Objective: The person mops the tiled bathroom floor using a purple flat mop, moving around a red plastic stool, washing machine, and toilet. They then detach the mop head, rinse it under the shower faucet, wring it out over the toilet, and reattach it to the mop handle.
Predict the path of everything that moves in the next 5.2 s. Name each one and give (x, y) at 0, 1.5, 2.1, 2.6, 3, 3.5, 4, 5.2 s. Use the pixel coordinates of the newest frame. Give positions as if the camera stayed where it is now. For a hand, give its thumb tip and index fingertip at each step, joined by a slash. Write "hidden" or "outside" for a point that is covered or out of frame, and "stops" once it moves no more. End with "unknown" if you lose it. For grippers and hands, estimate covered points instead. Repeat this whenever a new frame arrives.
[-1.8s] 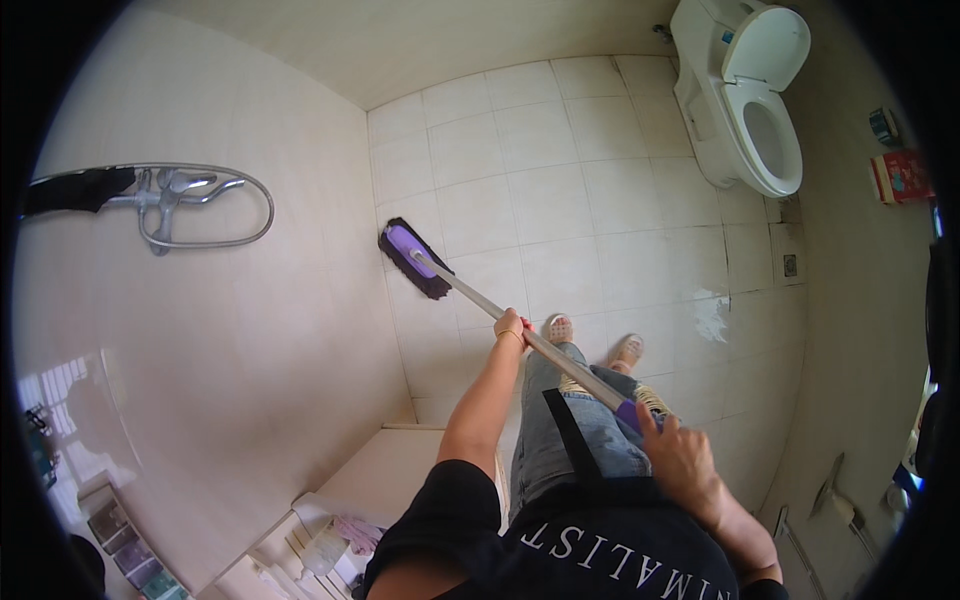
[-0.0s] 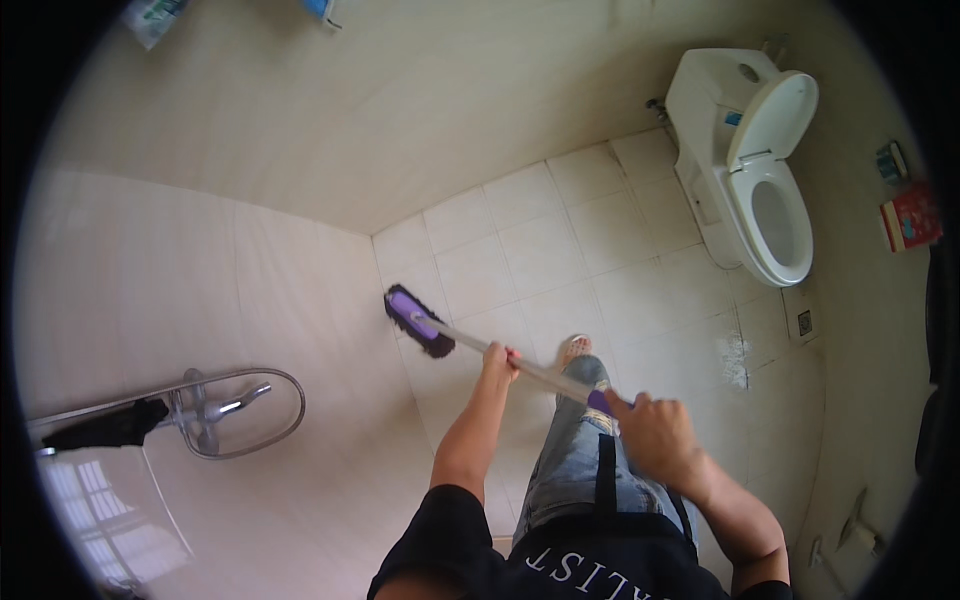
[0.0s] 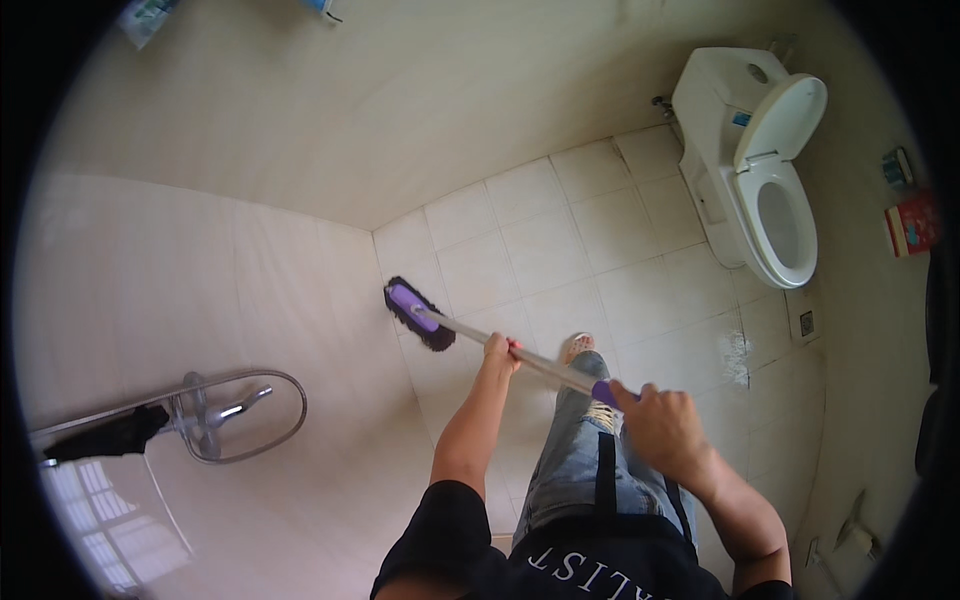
purple flat mop with metal handle: (480, 337) (672, 285) (709, 378) (758, 455) (717, 443) (700, 407) (780, 437) (421, 254)
left hand: (499, 336)/(505, 340) (673, 310)/(664, 309) (698, 405)/(686, 401) (739, 483)/(730, 481) (703, 458)/(701, 465) (687, 425)/(683, 432) (765, 458)/(764, 464) (459, 277)/(459, 278)
right hand: (642, 415)/(624, 385) (710, 491)/(736, 458) (679, 581)/(706, 556) outside outside outside/(744, 582) outside (530, 332)/(530, 294)

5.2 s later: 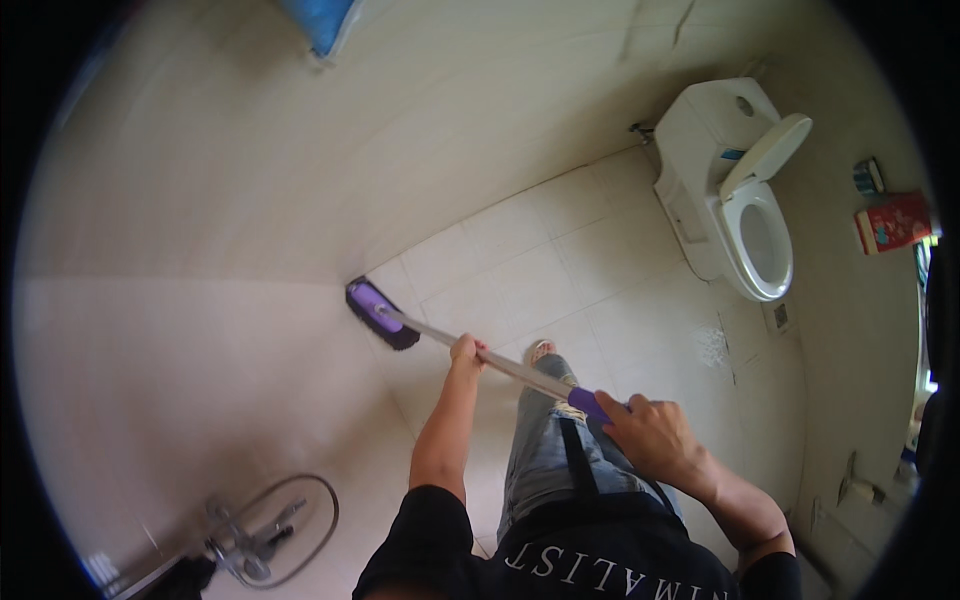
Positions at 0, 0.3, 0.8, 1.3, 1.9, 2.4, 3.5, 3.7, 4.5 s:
purple flat mop with metal handle: (449, 340) (534, 326) (692, 292) (781, 403) (841, 381) (833, 447) (804, 514) (816, 528) (870, 419)
left hand: (472, 342)/(473, 344) (557, 337)/(558, 343) (680, 318)/(680, 323) (748, 417)/(748, 422) (807, 403)/(804, 402) (792, 485)/(791, 484) (799, 535)/(800, 531) (771, 555)/(774, 553) (835, 440)/(837, 438)
right hand: (614, 433)/(607, 398) (715, 472)/(718, 434) (730, 491)/(751, 463) (813, 550)/(823, 540) (862, 502)/(864, 502) unknown

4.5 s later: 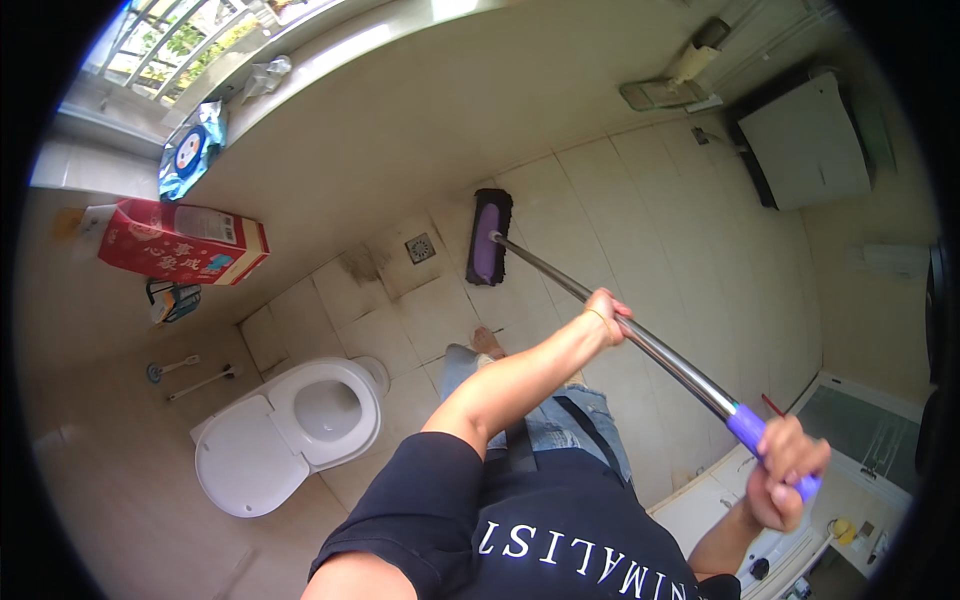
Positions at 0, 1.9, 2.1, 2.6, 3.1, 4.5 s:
purple flat mop with metal handle: (582, 292) (501, 264) (351, 306) (248, 361) (264, 356) (412, 300)
left hand: (614, 292)/(609, 299) (537, 227)/(538, 253) (417, 267)/(419, 289) (273, 352)/(277, 361) (291, 334)/(290, 343) (464, 267)/(469, 268)

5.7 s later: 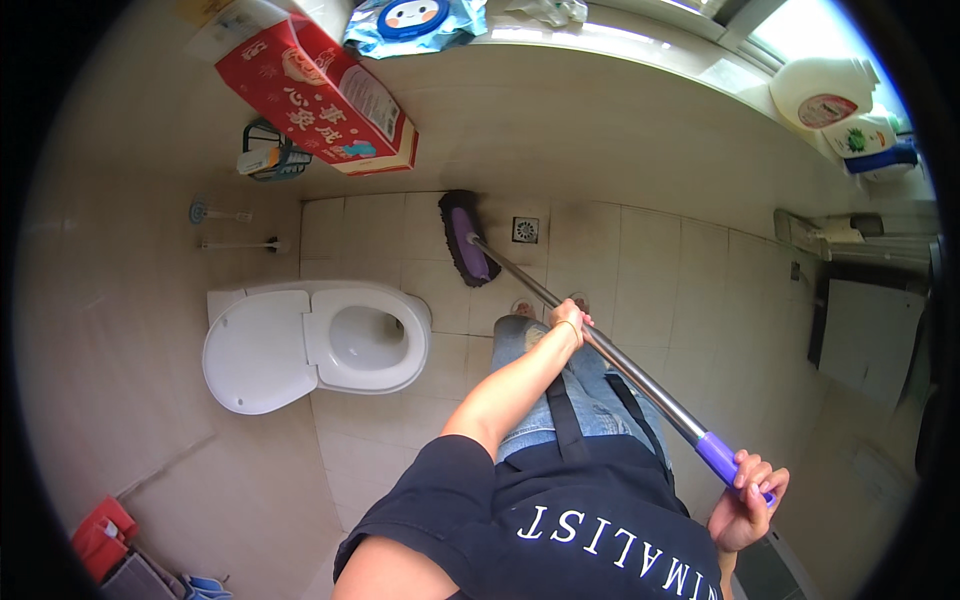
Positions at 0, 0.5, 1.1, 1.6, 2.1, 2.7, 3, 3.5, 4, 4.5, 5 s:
purple flat mop with metal handle: (552, 300) (597, 329) (633, 353) (571, 362) (616, 316) (567, 313) (576, 314) (635, 298) (718, 322) (693, 298) (695, 316)
left hand: (569, 301)/(578, 306) (608, 330)/(613, 335) (623, 331)/(626, 334) (567, 346)/(566, 351) (612, 299)/(610, 306) (520, 281)/(517, 291) (535, 287)/(534, 290) (627, 294)/(625, 301) (716, 324)/(716, 329) (687, 301)/(684, 305) (683, 316)/(678, 330)
right hand: (756, 488)/(766, 488) (773, 513)/(778, 517) (830, 484)/(835, 481) (792, 461)/(807, 449) (833, 475)/(851, 463) (756, 434)/(776, 433) (756, 424)/(771, 421) (833, 477)/(845, 471) unknown

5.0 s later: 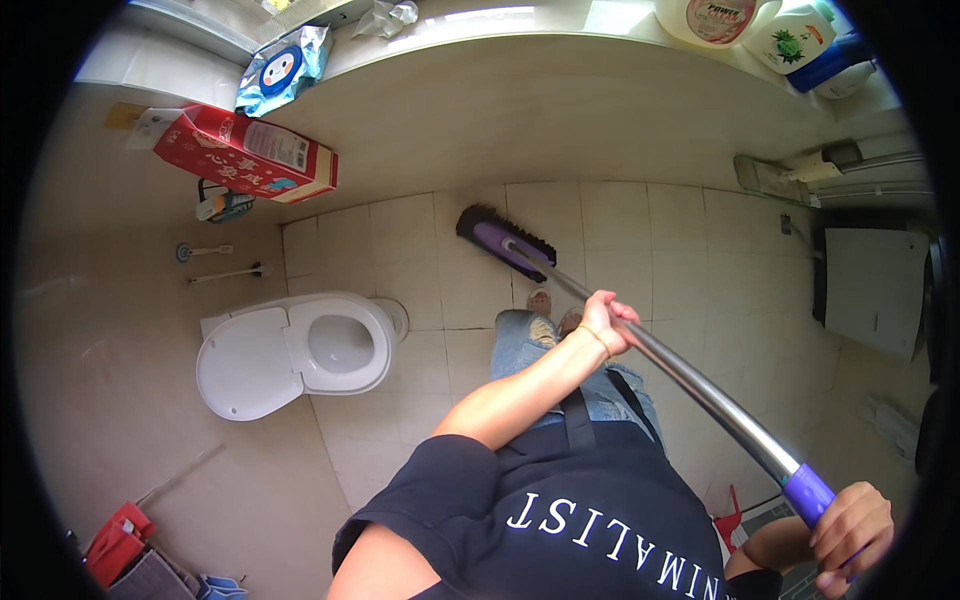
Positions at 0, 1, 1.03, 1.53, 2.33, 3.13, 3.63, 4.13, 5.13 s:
purple flat mop with metal handle: (581, 292) (498, 289) (494, 284) (519, 274) (635, 329) (737, 361) (750, 304) (746, 264) (821, 263)
left hand: (616, 292)/(609, 307) (542, 275)/(535, 289) (537, 271)/(532, 283) (552, 273)/(550, 276) (626, 319)/(621, 336) (701, 333)/(695, 347) (727, 299)/(722, 310) (710, 269)/(706, 277) (757, 246)/(754, 249)
right hand: (825, 573)/(847, 566) (785, 550)/(799, 537) (777, 535)/(790, 526) (770, 458)/(775, 469) (818, 585)/(833, 574) unknown

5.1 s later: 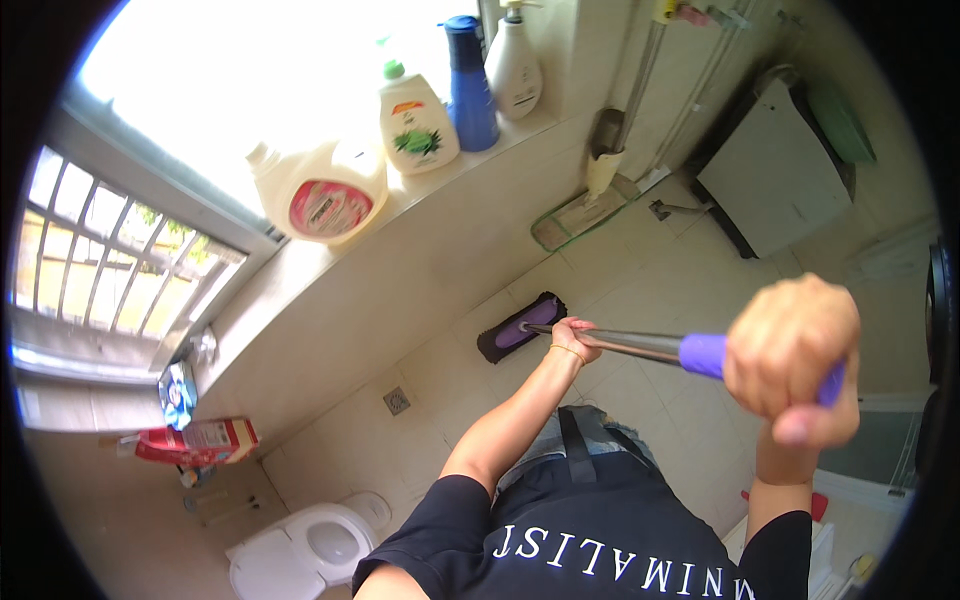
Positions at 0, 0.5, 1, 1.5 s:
purple flat mop with metal handle: (585, 336) (595, 261) (634, 238) (672, 353)
left hand: (577, 317)/(572, 325) (590, 267)/(591, 268) (630, 239)/(638, 239) (677, 312)/(703, 316)
right hand: (778, 431)/(805, 405) (822, 368)/(830, 304) (833, 379)/(840, 348) (759, 308)/(764, 331)

